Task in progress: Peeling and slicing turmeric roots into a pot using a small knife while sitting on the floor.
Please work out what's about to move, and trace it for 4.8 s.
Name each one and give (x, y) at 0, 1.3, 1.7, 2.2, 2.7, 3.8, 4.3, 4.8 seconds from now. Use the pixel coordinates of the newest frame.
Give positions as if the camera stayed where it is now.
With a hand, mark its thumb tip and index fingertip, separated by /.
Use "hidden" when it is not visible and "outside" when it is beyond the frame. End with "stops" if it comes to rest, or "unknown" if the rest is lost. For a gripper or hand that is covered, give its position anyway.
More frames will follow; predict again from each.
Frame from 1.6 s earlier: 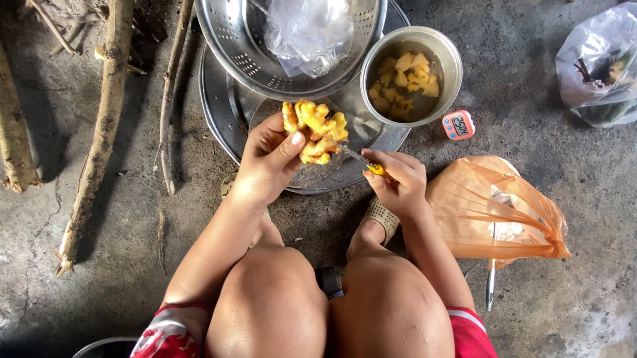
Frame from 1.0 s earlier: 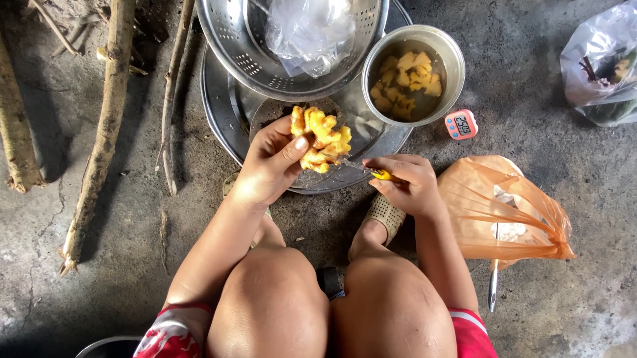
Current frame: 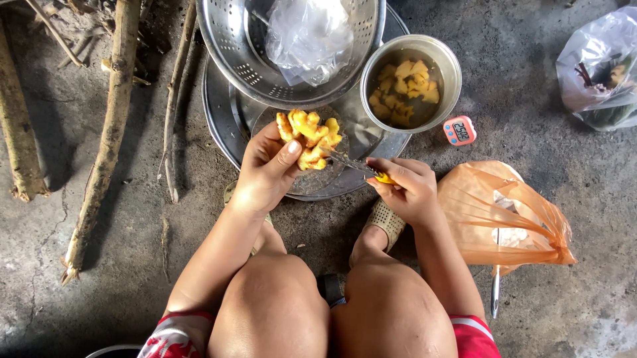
knobby yellow turmeric root: (312, 136) (315, 124) (310, 125) (309, 125) (307, 126) (317, 134) (336, 151) (342, 138)
small knife with yellow handle: (366, 170) (366, 150) (360, 153) (362, 150) (357, 155) (391, 113) (394, 125) (402, 106)
left hand: (296, 142)/(307, 125) (303, 134)/(309, 118) (299, 134)/(305, 117) (299, 134)/(306, 115) (292, 131)/(307, 122) (304, 125)/(327, 123) (322, 138)/(347, 146) (338, 161)/(336, 134)
right hand: (371, 177)/(368, 160) (370, 164)/(369, 146) (366, 169)/(365, 152) (369, 163)/(369, 144) (365, 165)/(361, 147) (364, 151)/(375, 127) (354, 152)/(368, 132) (358, 141)/(376, 128)

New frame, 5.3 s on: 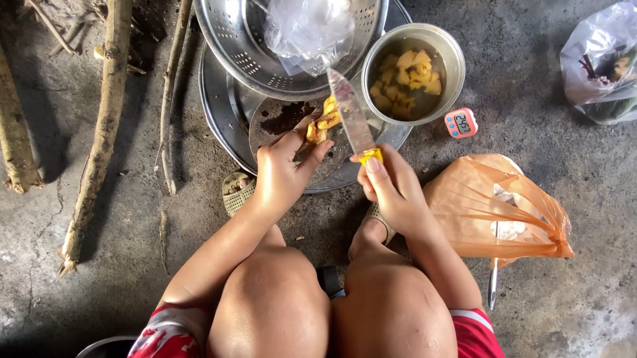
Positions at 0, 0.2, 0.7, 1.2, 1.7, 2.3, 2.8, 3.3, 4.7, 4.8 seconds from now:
knobby yellow turmeric root: (325, 119) (318, 129) (317, 126) (323, 104) (324, 105) (327, 105) (324, 101) (327, 105) (321, 122) (323, 111)
small knife with yellow handle: (360, 134) (349, 142) (347, 146) (343, 137) (344, 139) (345, 141) (340, 134) (343, 138) (353, 125) (362, 125)
left hand: (323, 143)/(314, 121) (325, 141)/(314, 114) (323, 136)/(312, 106) (316, 131)/(306, 106) (317, 128)/(306, 104) (318, 130)/(308, 105) (318, 130)/(309, 105) (320, 132)/(311, 107) (322, 133)/(317, 115) (319, 131)/(311, 111)
right hand: (374, 156)/(353, 157) (363, 160)/(346, 169) (360, 163)/(341, 171) (355, 160)/(358, 140) (354, 161)/(349, 148) (353, 162)/(353, 132) (359, 155)/(357, 126) (355, 159)/(355, 131) (371, 147)/(371, 121) (376, 147)/(379, 120)

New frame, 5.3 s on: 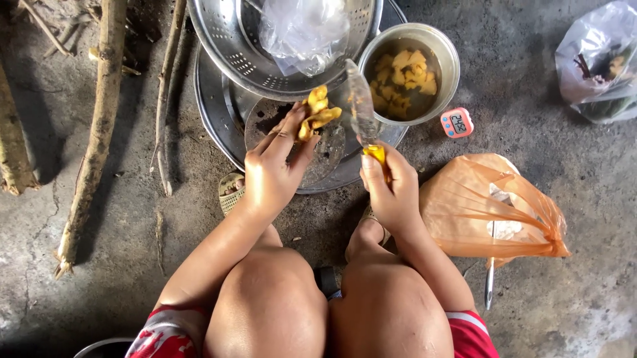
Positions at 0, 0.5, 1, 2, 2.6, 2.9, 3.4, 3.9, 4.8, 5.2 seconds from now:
knobby yellow turmeric root: (318, 112) (322, 128) (323, 137) (320, 131) (321, 126) (324, 132) (318, 143) (309, 178) (302, 181) (300, 183)
small knife with yellow handle: (367, 129) (377, 129) (371, 148) (348, 153) (366, 152) (354, 152) (376, 181) (375, 186) stops
left hand: (316, 132)/(304, 105) (309, 145)/(314, 143) (316, 151)/(318, 140) (315, 142)/(313, 148) (313, 138)/(313, 145) (313, 140)/(314, 149) (307, 136)/(305, 149) (318, 160)/(299, 175) (317, 159)/(311, 174) (317, 161)/(307, 179)
right hand: (368, 158)/(361, 141) (368, 155)/(357, 141) (381, 164)/(372, 149) (356, 170)/(356, 150) (368, 163)/(366, 147) (364, 169)/(360, 152) (401, 197)/(399, 171) (408, 198)/(394, 172) (404, 190)/(391, 170) (405, 192)/(389, 172)

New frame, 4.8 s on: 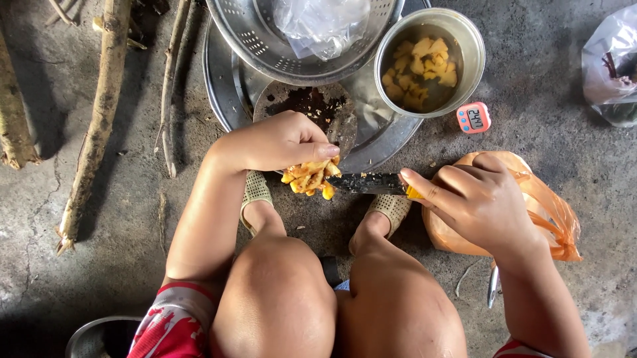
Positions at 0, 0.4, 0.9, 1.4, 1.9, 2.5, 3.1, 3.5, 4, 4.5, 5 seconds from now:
knobby yellow turmeric root: (313, 175) (311, 177) (310, 184) (310, 187) (311, 188) (310, 189) (309, 192) (311, 182) stops
left hand: (330, 153)/(322, 168) (331, 155)/(318, 174) (332, 164)/(319, 181) (332, 167)/(317, 183) (332, 168)/(320, 183) (333, 171)/(314, 187) (333, 174)/(311, 187) (333, 161)/(317, 177) (329, 166)/(310, 186) (332, 165)/(308, 185) (331, 162)/(308, 180)
right hand: (419, 191)/(408, 169) (419, 193)/(405, 171) (420, 193)/(405, 173) (422, 202)/(405, 175) (419, 204)/(400, 174) (421, 204)/(398, 176) (419, 203)/(400, 177) (418, 196)/(405, 172) (425, 189)/(406, 175) (422, 205)/(403, 176) (421, 190)/(403, 172)

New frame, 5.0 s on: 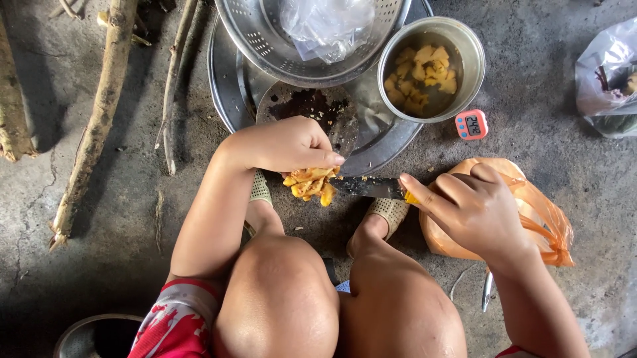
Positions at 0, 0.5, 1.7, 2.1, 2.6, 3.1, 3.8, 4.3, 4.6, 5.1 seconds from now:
knobby yellow turmeric root: (312, 183) (310, 184) (315, 175) (327, 152) (367, 124) (371, 126) (426, 71) (420, 72) (416, 71) (441, 79)
small knife with yellow handle: (384, 188) (385, 188) (392, 180) (447, 149) (422, 100) (423, 105) (432, 55) (417, 63) (418, 60) (462, 64)
left hand: (335, 161)/(311, 179) (335, 164)/(303, 179) (330, 140)/(310, 170) (329, 115)/(325, 152) (353, 134)/(360, 114) (344, 129)/(354, 113) (331, 141)/(330, 133) (336, 145)/(336, 137) (336, 146)/(332, 146) (344, 149)/(340, 147)
right hand: (421, 192)/(405, 173) (434, 186)/(406, 174) (421, 195)/(413, 169) (427, 171)/(453, 135) (380, 141)/(405, 103) (384, 138)/(410, 110) (427, 81)/(450, 72) (414, 89)/(440, 78) (416, 84)/(443, 78) (452, 83)/(481, 89)

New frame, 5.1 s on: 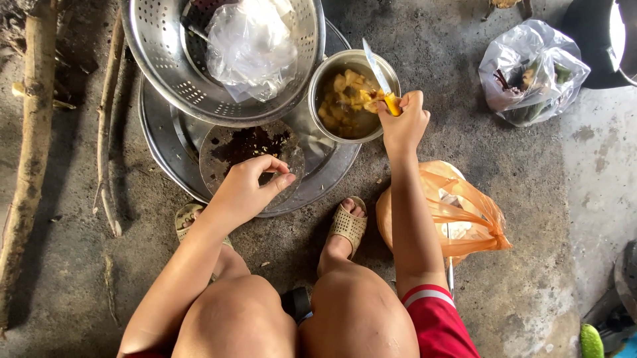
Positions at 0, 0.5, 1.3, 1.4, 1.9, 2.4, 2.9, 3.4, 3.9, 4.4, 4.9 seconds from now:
knobby yellow turmeric root: (370, 100) (377, 94) (377, 98) (381, 96) (364, 102) (368, 96) (367, 90) (365, 101) (321, 148) (307, 163) (275, 143)
small knife with yellow handle: (384, 86) (403, 90) (394, 82) (408, 85) (405, 73) (396, 74) (401, 82) (379, 81) (338, 107) (322, 100) (349, 105)
left hand: (289, 182)/(286, 180) (290, 183)/(286, 180) (290, 179)/(288, 172) (290, 178)/(289, 171) (290, 158)/(287, 141) (291, 161)/(287, 144) (293, 163)/(290, 147) (292, 163)/(287, 148) (310, 158)/(296, 122) (296, 174)/(295, 162) (275, 152)/(273, 141)
right hand: (380, 103)/(405, 104) (392, 96)/(415, 102) (393, 96)/(414, 102) (393, 98)/(415, 105) (375, 101)/(404, 102) (382, 92)/(412, 99) (380, 92)/(405, 98) (374, 99)/(394, 104) (321, 138)/(347, 124) (312, 144)/(324, 121) (352, 129)/(343, 122)

